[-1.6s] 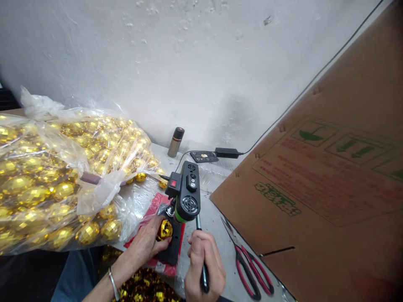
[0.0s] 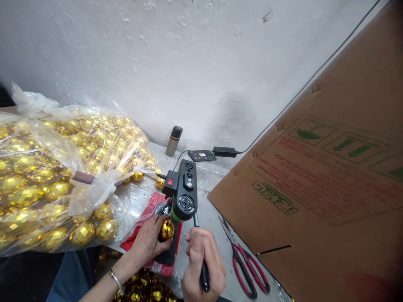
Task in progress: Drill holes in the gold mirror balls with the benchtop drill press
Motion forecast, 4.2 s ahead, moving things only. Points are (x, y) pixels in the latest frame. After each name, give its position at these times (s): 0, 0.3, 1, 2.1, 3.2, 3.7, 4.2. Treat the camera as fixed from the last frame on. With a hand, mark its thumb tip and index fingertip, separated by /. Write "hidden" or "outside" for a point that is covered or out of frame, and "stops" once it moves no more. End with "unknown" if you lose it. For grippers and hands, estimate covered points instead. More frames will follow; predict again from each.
gold mirror ball: (167, 229) (167, 232) (167, 234) (167, 233) (158, 249) (146, 251) hidden
gold mirror ball: (137, 175) (137, 175) (137, 175) (137, 175) (137, 175) (140, 175) (154, 208)
drill press lever with black grip: (201, 254) (201, 257) (193, 254) (192, 257) hidden hidden (198, 253)
left hand: (168, 237)/(169, 222) (168, 241)/(168, 227) (165, 243)/(167, 228) (165, 242)/(168, 225) (158, 233)/(157, 208) (144, 183)/(148, 175) (157, 203)/(157, 208)
right hand: (196, 238)/(186, 257) (195, 240)/(182, 255) (191, 251)/(177, 261) (189, 253)/(176, 259) unknown

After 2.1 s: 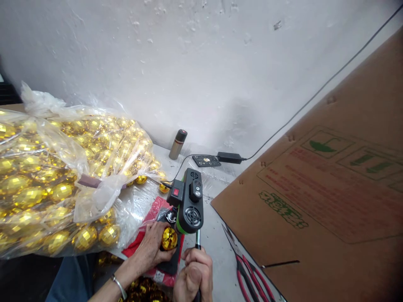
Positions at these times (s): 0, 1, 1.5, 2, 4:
gold mirror ball: (169, 239) (159, 255) (147, 257) hidden hidden
gold mirror ball: (141, 179) (141, 179) (144, 178) (158, 215) (169, 238)
drill press lever with black grip: (198, 270) hidden hidden (206, 268) (199, 265)
left hand: (167, 249)/(171, 231) (160, 240)/(160, 212) (147, 186)/(151, 178) (161, 209)/(160, 213) (168, 248)/(168, 235)

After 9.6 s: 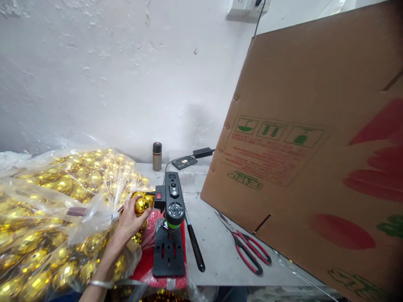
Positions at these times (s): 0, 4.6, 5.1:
gold mirror ball: (142, 205) (175, 287) (172, 292)
left hand: (147, 209)/(142, 199) outside/(164, 272) outside/(171, 275)

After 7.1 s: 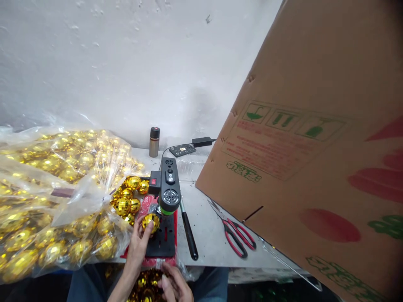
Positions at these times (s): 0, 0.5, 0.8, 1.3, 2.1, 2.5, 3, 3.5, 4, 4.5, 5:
gold mirror ball: (150, 223) (161, 228) (162, 229) (164, 230) (164, 229) (164, 228) (162, 228) hidden hidden hidden hidden
drill press lever with black grip: (189, 234) (189, 234) (189, 234) (185, 241) (184, 242) (184, 242) (189, 236) (188, 238) (188, 238) (188, 236) (191, 230)
left hand: (152, 220)/(147, 216) (163, 233)/(159, 218) (163, 233)/(161, 219) (164, 235)/(162, 222) (165, 234)/(163, 220) (165, 234)/(162, 218) (166, 235)/(161, 218) (146, 236)/(147, 222) (129, 205)/(129, 197) (143, 219)/(144, 216) (158, 228)/(152, 216)

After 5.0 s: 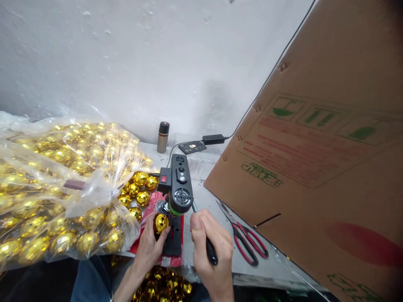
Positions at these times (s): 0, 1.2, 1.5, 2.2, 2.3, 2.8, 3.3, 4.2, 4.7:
gold mirror ball: (161, 223) (169, 224) (168, 223) (168, 224) (168, 224) (167, 226) (166, 226) (157, 239) (157, 239)
gold mirror ball: (135, 215) (135, 215) (135, 215) (135, 215) (135, 215) (135, 215) (135, 215) (139, 216) (144, 214)
drill press lever with black grip: (205, 237) (201, 246) (195, 246) (194, 247) (194, 248) (194, 247) (184, 244) (198, 243) (198, 245)
left hand: (164, 225)/(158, 212) (173, 233)/(171, 220) (172, 234)/(171, 221) (172, 233)/(171, 221) (172, 233)/(170, 221) (172, 232)/(170, 222) (174, 232)/(171, 221) (142, 216)/(139, 214) (147, 214)/(146, 204)
right hand: (194, 217)/(192, 241) (194, 234)/(187, 251) (195, 241)/(183, 255) (194, 242)/(183, 255) (194, 242)/(182, 255) (192, 244)/(182, 253) (186, 247)/(177, 253) (193, 233)/(186, 250) (192, 234)/(184, 251)

